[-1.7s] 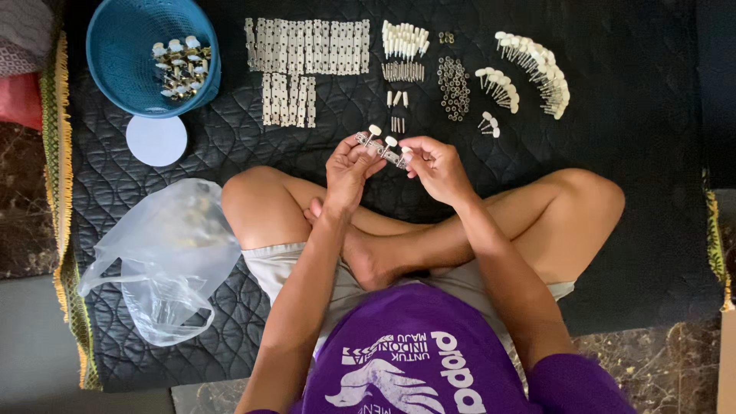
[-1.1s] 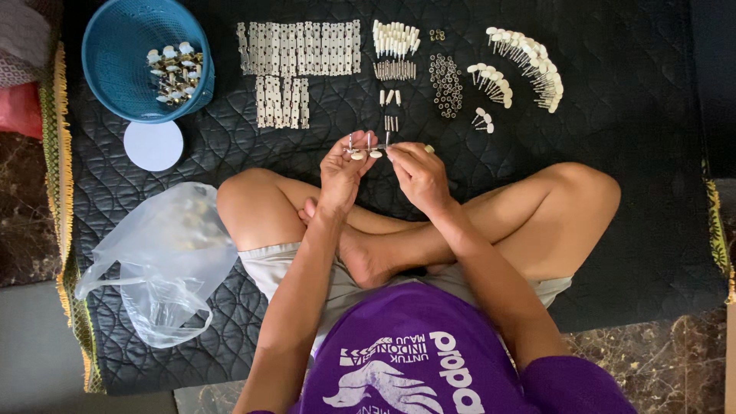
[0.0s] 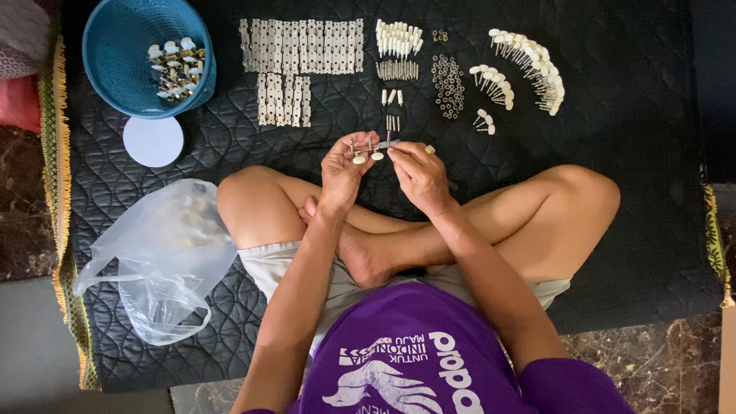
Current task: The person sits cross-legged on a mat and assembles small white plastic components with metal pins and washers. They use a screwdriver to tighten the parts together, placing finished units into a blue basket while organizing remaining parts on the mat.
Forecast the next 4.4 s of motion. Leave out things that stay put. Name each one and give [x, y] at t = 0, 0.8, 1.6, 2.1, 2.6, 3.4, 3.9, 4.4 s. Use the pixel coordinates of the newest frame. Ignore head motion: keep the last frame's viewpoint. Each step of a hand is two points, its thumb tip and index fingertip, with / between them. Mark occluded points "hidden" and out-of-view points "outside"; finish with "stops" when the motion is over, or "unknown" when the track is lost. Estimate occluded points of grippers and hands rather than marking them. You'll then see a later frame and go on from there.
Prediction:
metal tuner plate with white knobs: [371, 148] [370, 148] [370, 151] [370, 153] [371, 156] [372, 155] [363, 156] [359, 158]
white-knobbed tuning key: [359, 159] [360, 159] [364, 151] [366, 154] [369, 160] [371, 155] [364, 140] [360, 139]
right hand: [395, 155]/[386, 152] [395, 154]/[386, 152] [386, 160]/[385, 151] [388, 156]/[387, 148] [392, 154]/[392, 147] [387, 158]/[388, 149] [410, 160]/[418, 155] [420, 177]/[423, 168]

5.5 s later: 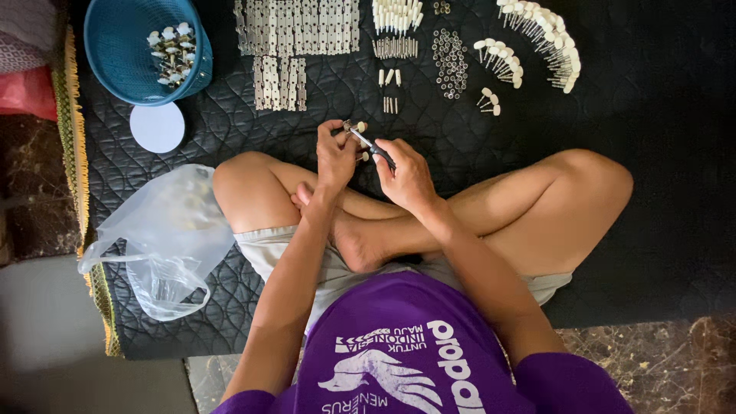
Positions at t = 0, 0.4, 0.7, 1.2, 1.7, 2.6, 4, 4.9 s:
left hand: [354, 135]/[341, 125] [352, 140]/[345, 123] [356, 139]/[355, 117] [357, 141]/[364, 122] stops
right hand: [378, 156]/[374, 143] [378, 158]/[375, 145] [385, 148]/[377, 168] [382, 159]/[384, 147] [386, 157]/[389, 156] [385, 155]/[382, 147] [386, 155]/[387, 149] [382, 156]/[377, 149]

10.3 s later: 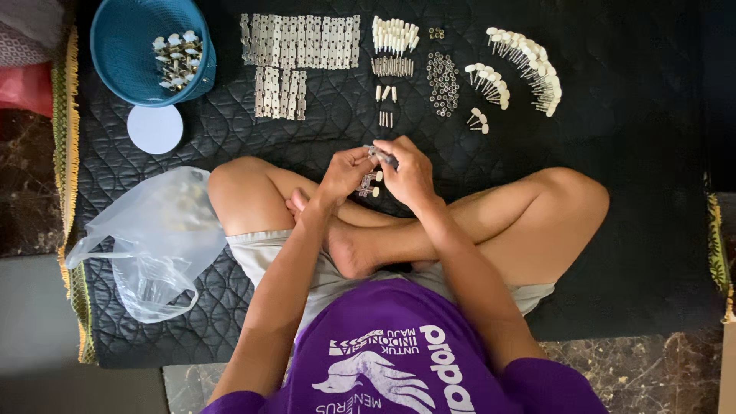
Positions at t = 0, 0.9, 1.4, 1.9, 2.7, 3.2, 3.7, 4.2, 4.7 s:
metal tuner plate with white knobs: [368, 174] [368, 175] [367, 172] [367, 165] [371, 173] [369, 169] [365, 160] stops
black-handled screwdriver: [385, 158] [442, 86] [427, 109] [405, 120] [401, 133] [419, 110] [419, 38] [412, 40] [419, 38]
white-knobbed tuning key: hidden [381, 163] [379, 161] [379, 152] [385, 164] [382, 158] [377, 148] stops
left hand: [378, 159]/[380, 153] [378, 169]/[382, 155] [374, 166]/[380, 152] [374, 155]/[378, 142] [380, 165]/[386, 153] [375, 161]/[380, 151] [372, 149]/[376, 141] stops
right hand: [379, 158]/[375, 147] [439, 100]/[439, 94] [432, 115]/[429, 110] [389, 131]/[387, 133] [377, 143]/[378, 144] [387, 123]/[392, 121] [403, 56]/[405, 50] [397, 55]/[399, 55] [405, 45]/[408, 64]

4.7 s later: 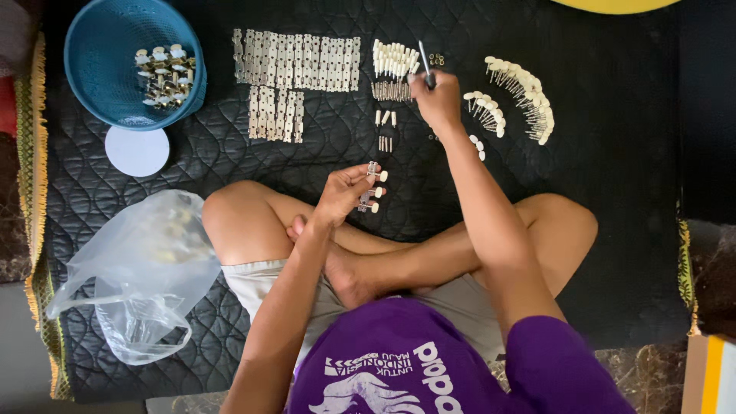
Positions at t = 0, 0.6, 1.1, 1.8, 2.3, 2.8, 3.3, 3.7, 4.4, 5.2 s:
metal tuner plate with white knobs: [368, 186] [371, 191] [372, 195] [368, 193] [369, 188] [368, 187] [374, 184] [373, 180] [374, 177] [356, 166]
black-handled screwdriver: [428, 71] [401, 173] [393, 187] [539, 105] [568, 91] [551, 99] [574, 93] [407, 176] [408, 173] [384, 187]
left hand: [374, 177]/[380, 169] [375, 182]/[378, 169] [376, 186]/[383, 176] [372, 181]/[378, 175] [373, 176]/[377, 171] [372, 175]/[377, 171] [375, 181]/[381, 166] [381, 191]/[378, 163] [379, 185]/[381, 169] [366, 172]/[360, 156]
right hand: [413, 77]/[416, 95] [384, 180]/[382, 174] [386, 183]/[383, 179] [526, 104]/[519, 100] [563, 102]/[558, 99] [552, 106]/[551, 106] [556, 102]/[550, 105] [397, 182]/[394, 174] [390, 178]/[389, 173] [386, 193]/[386, 183]

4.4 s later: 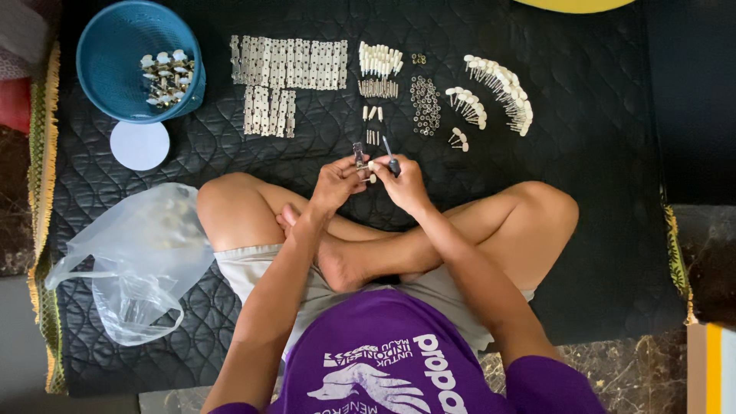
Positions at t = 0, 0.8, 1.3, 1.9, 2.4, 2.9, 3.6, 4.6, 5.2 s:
metal tuner plate with white knobs: [360, 166] [343, 156] [342, 155] [349, 160] stops
black-handled screwdriver: [391, 160] [367, 172] [366, 177] [369, 180] [370, 178] [372, 174] [375, 174] stops
left hand: [365, 174]/[366, 159] [352, 161]/[347, 147] [352, 162]/[347, 146] [349, 168]/[347, 154] [353, 167]/[355, 153] stops
right hand: [374, 165]/[373, 161] [370, 178]/[369, 168] [370, 180]/[365, 179] [369, 188]/[372, 176] [369, 182]/[367, 170] [370, 177]/[373, 165] [373, 178]/[374, 169] [375, 174]/[379, 167] [381, 170]/[387, 180]

